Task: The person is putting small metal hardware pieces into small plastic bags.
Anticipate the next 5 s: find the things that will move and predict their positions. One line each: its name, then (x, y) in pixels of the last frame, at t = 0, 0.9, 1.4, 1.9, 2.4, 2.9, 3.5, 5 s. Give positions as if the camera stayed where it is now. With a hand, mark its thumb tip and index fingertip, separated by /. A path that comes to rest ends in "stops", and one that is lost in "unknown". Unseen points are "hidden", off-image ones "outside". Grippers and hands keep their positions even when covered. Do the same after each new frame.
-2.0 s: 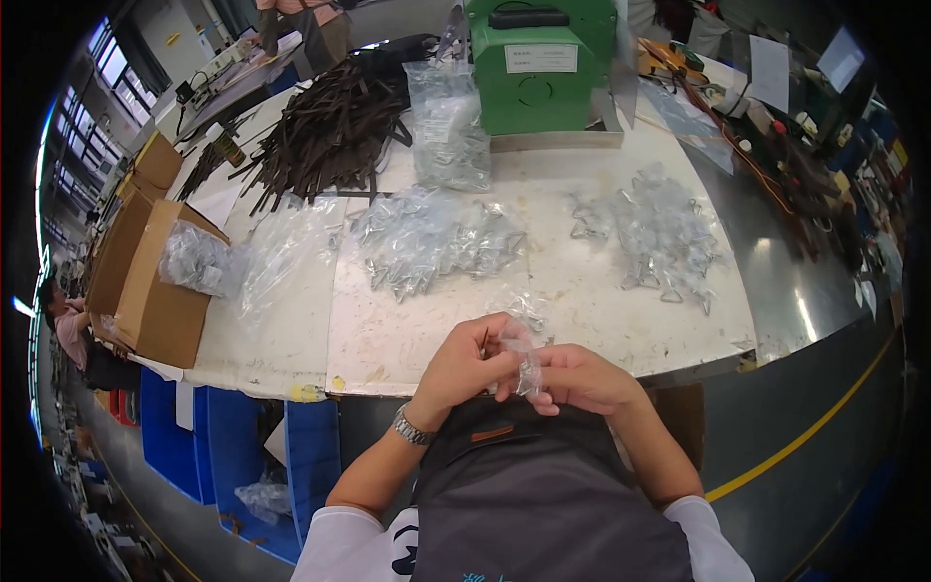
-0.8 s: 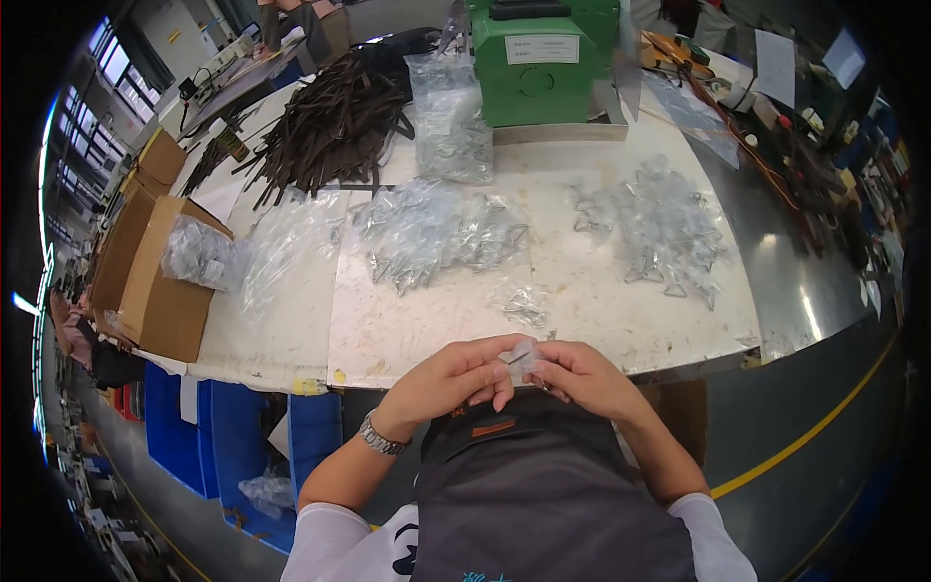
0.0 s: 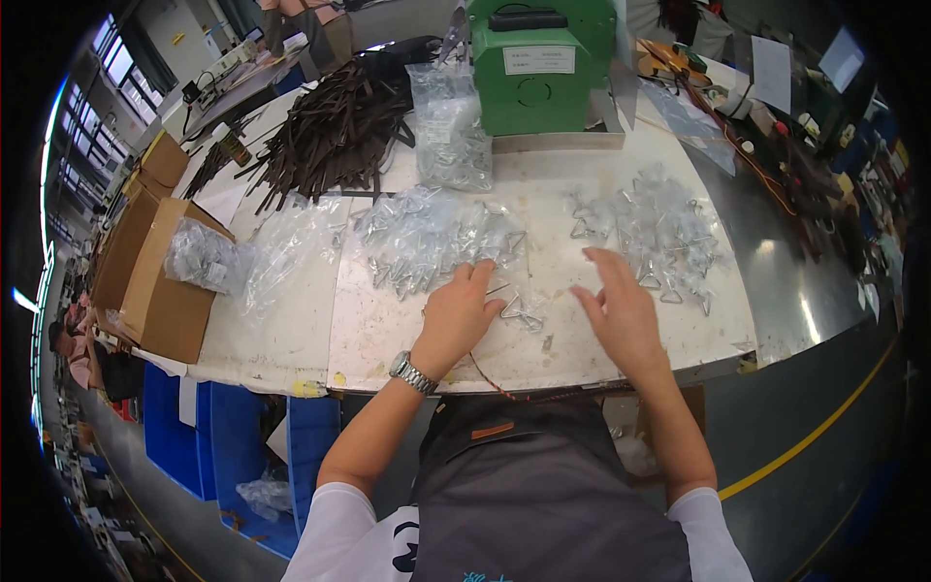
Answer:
triangular metal buckle in small clear bag: (521, 310) (539, 334) (540, 314) (536, 316) (528, 310) (538, 318) (523, 315) (509, 359)
thin metal pick on a red braided cord: (492, 291) (507, 312) (499, 340) (493, 334) (497, 332) (494, 330) (489, 326) (465, 380)
left hand: (494, 298)/(490, 273) (527, 314)/(525, 309) (522, 320)/(530, 320) (529, 339)/(540, 342) (533, 325)/(540, 333) (527, 333)/(537, 337) (508, 322)/(515, 326) (470, 344)/(489, 304)
right hand: (580, 291)/(595, 251) (527, 334)/(529, 331) (540, 303)/(520, 297) (562, 288)/(531, 289) (558, 283)/(528, 284) (562, 295)/(537, 296) (552, 302)/(527, 295) (536, 355)/(522, 377)

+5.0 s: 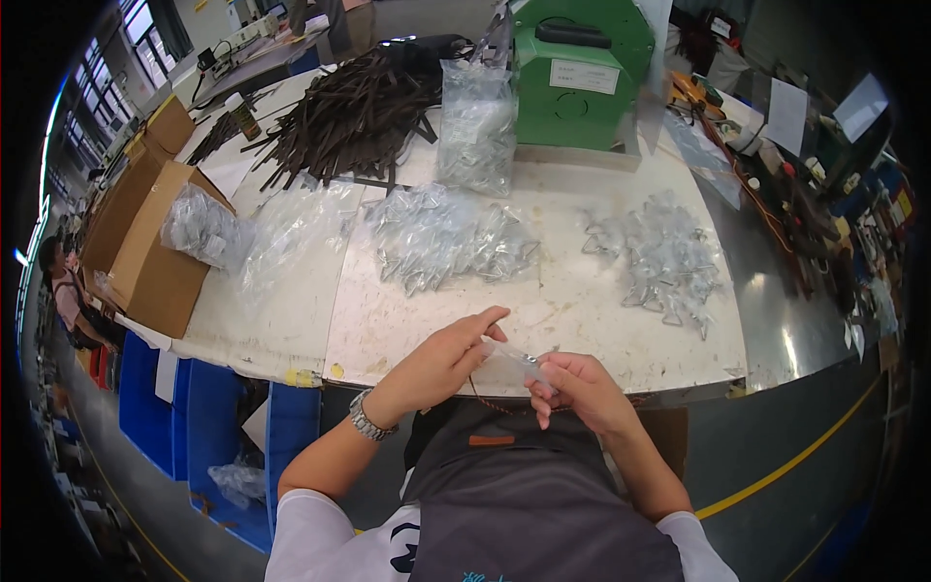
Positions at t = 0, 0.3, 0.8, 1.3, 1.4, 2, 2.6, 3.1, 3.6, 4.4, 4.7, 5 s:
triangular metal buckle in small clear bag: (524, 365) (530, 365) (537, 342) hidden hidden hidden hidden hidden hidden hidden hidden hidden
triangular metal buckle in small clear bag: hidden hidden hidden hidden hidden (526, 352) (539, 325) (548, 339) (534, 337) (527, 334) (534, 339) (542, 351)
thin metal pick on a red braided cord: (473, 383) (450, 369) (419, 349) (395, 333) (397, 335) (490, 326) (503, 334) (512, 343) (464, 342) (486, 338) (493, 363) (480, 383)
left hand: (482, 347)/(505, 309) (518, 375)/(540, 338) (516, 338)/(533, 323) (392, 272)/(388, 259) (392, 272)/(388, 259) (512, 330)/(509, 327) (541, 331)/(544, 333) (538, 346)/(544, 354) (513, 338)/(525, 333) (502, 333)/(516, 334) (525, 351)/(521, 366) (510, 351)/(511, 368)
right hand: (546, 364)/(530, 385) (541, 364)/(535, 375) (553, 337)/(544, 329) (559, 330)/(554, 305) (556, 331)/(550, 309) (526, 358)/(520, 360) (561, 298)/(522, 302) (569, 319)/(538, 318) (579, 308)/(541, 309) (568, 318)/(534, 314) (559, 330)/(531, 315) (552, 340)/(537, 307)

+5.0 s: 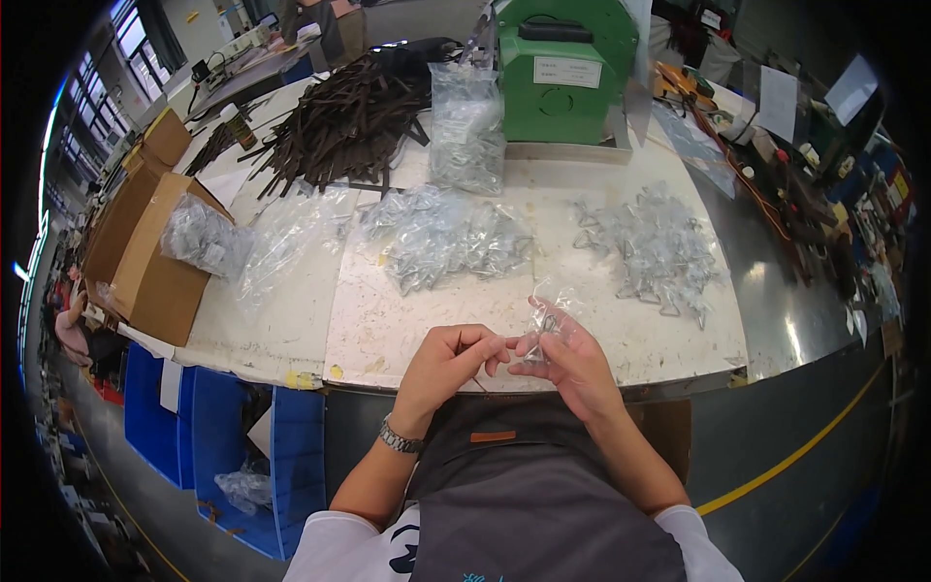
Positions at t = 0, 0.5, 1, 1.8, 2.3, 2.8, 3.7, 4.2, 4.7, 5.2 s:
triangular metal buckle in small clear bag: (538, 345) (528, 359) (515, 360) (525, 370) hidden hidden hidden hidden hidden hidden
triangular metal buckle in small clear bag: hidden hidden hidden hidden hidden hidden hidden (514, 313) (537, 333) (548, 309)
thin metal pick on a red braided cord: (477, 378) (463, 353) (448, 328) (451, 323) (452, 320) (410, 308) (456, 312) (471, 302) (496, 306) (508, 325)
left hand: (506, 346)/(508, 363) (525, 355)/(523, 359) (492, 337)/(499, 331) (514, 371)/(536, 353) (464, 271)/(459, 251) (407, 252)/(407, 237) (471, 263)/(470, 255) (500, 300)/(498, 303) (521, 304)/(521, 297) (538, 325)/(542, 336)
right hand: (546, 333)/(531, 302) (526, 375)/(504, 349) (523, 366)/(517, 361) (530, 369)/(524, 380) (636, 273)/(644, 239) (555, 332)/(550, 305) (507, 282)/(508, 267) (542, 302)/(541, 266) (531, 330)/(522, 331) (567, 289)/(538, 285)

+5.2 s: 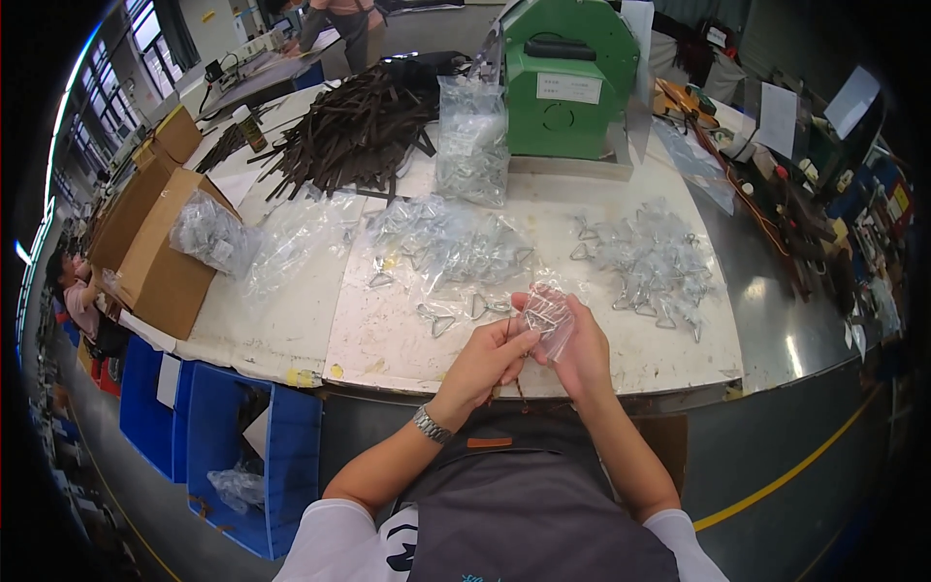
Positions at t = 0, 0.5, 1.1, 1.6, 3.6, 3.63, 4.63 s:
triangular metal buckle in small clear bag: (545, 317) (546, 340) (534, 341) (532, 357) hidden hidden hidden
triangular metal buckle in small clear bag: (487, 307) (487, 307) (487, 307) (487, 307) (503, 312) (503, 311) (527, 328)
thin metal pick on a red braided cord: (506, 332) (488, 352) (494, 355) (488, 338) (487, 296) stops
left hand: (535, 332)/(538, 344) (523, 365)/(535, 371) (524, 347)/(521, 351) (520, 350)/(527, 354) (486, 313)/(479, 301) (489, 314)/(481, 302) (513, 305)/(513, 308)
right hand: (564, 298)/(536, 294) (585, 306)/(552, 309) (564, 326)/(536, 315) (533, 362)/(512, 332) (523, 343)/(522, 307) (520, 342)/(520, 308) (542, 318)/(533, 321)

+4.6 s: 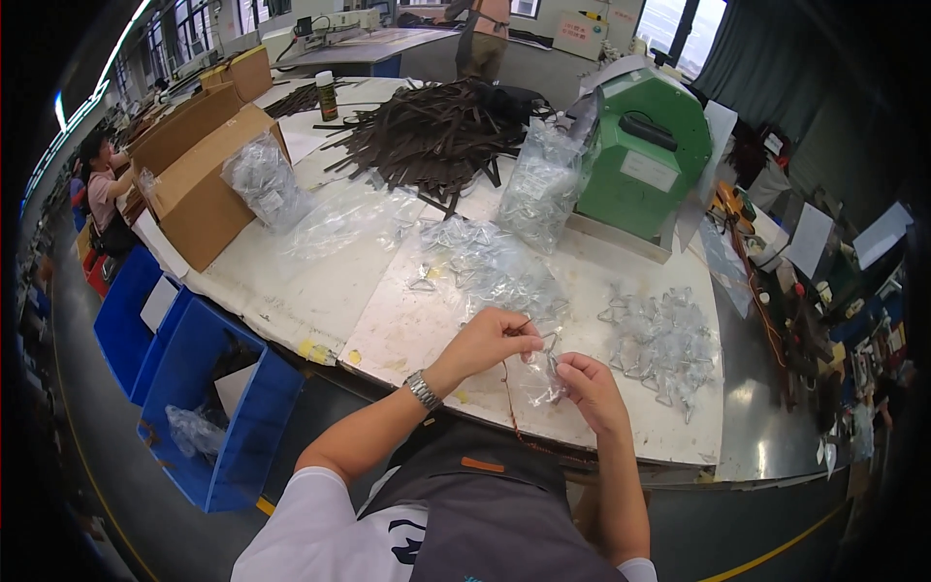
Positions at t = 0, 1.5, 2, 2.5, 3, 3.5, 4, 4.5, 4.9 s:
triangular metal buckle in small clear bag: (544, 368) (558, 366) (543, 365) (547, 368) (534, 404) (532, 391) (537, 401) hidden hidden
thin metal pick on a red braided cord: (519, 327) (511, 358) (494, 360) (518, 371) (513, 365) (473, 386) (464, 387) stops
left hand: (540, 344)/(537, 346) (536, 376)/(536, 378) (523, 355)/(519, 358) (541, 377)/(542, 376) (541, 390)/(541, 388) (497, 353)/(515, 331) (532, 394)/(553, 380) (475, 350)/(476, 336) (471, 349)/(470, 343)
right hand: (561, 363)/(551, 363) (588, 349)/(560, 344) (576, 356)/(546, 348) (564, 365)/(540, 358) (541, 398)/(521, 405) (552, 402)/(529, 403) (543, 400)/(530, 392) (611, 351)/(619, 327) (533, 381)/(537, 355)

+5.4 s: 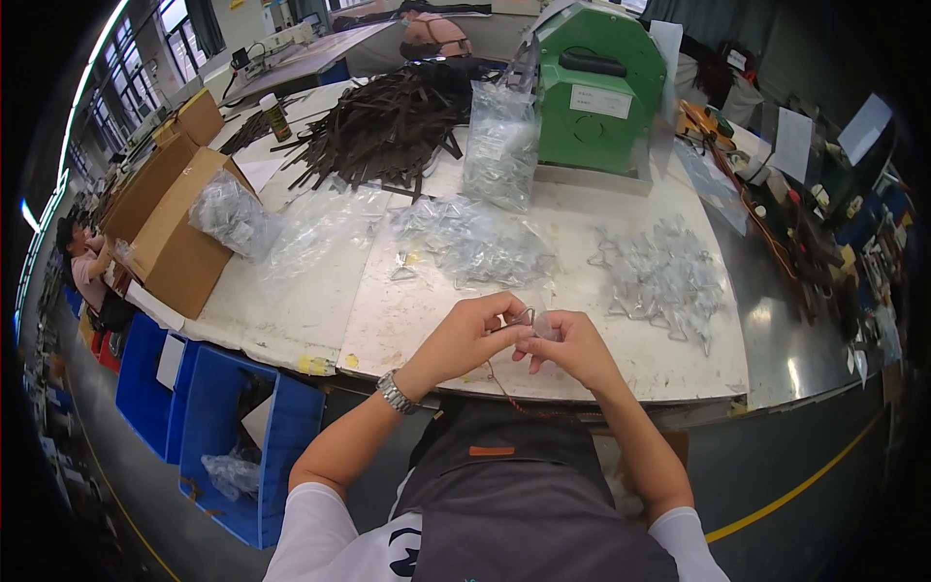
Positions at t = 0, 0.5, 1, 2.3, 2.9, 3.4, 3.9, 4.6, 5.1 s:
triangular metal buckle in small clear bag: (534, 326) (549, 339) (555, 322) (547, 335) (549, 329) (534, 363) (534, 360) (546, 369) (576, 325)
thin metal pick on a red braided cord: (502, 324) (515, 370) (523, 333) (474, 337) (506, 350) hidden hidden hidden (490, 378)
left hand: (520, 330)/(515, 328) (535, 324)/(536, 320) (548, 332)/(550, 348) (523, 337)/(526, 343) (534, 341)/(530, 348) (538, 361)/(538, 359) (542, 352)/(542, 351) (529, 377)/(555, 354) (525, 331)/(533, 316)
right hand: (520, 342)/(520, 342) (533, 349)/(523, 343) (567, 301)/(536, 298) (579, 316)/(546, 318) (571, 327)/(541, 319) (547, 359)/(531, 375) (547, 371)/(544, 375) (546, 376)/(533, 394) (578, 329)/(576, 320)

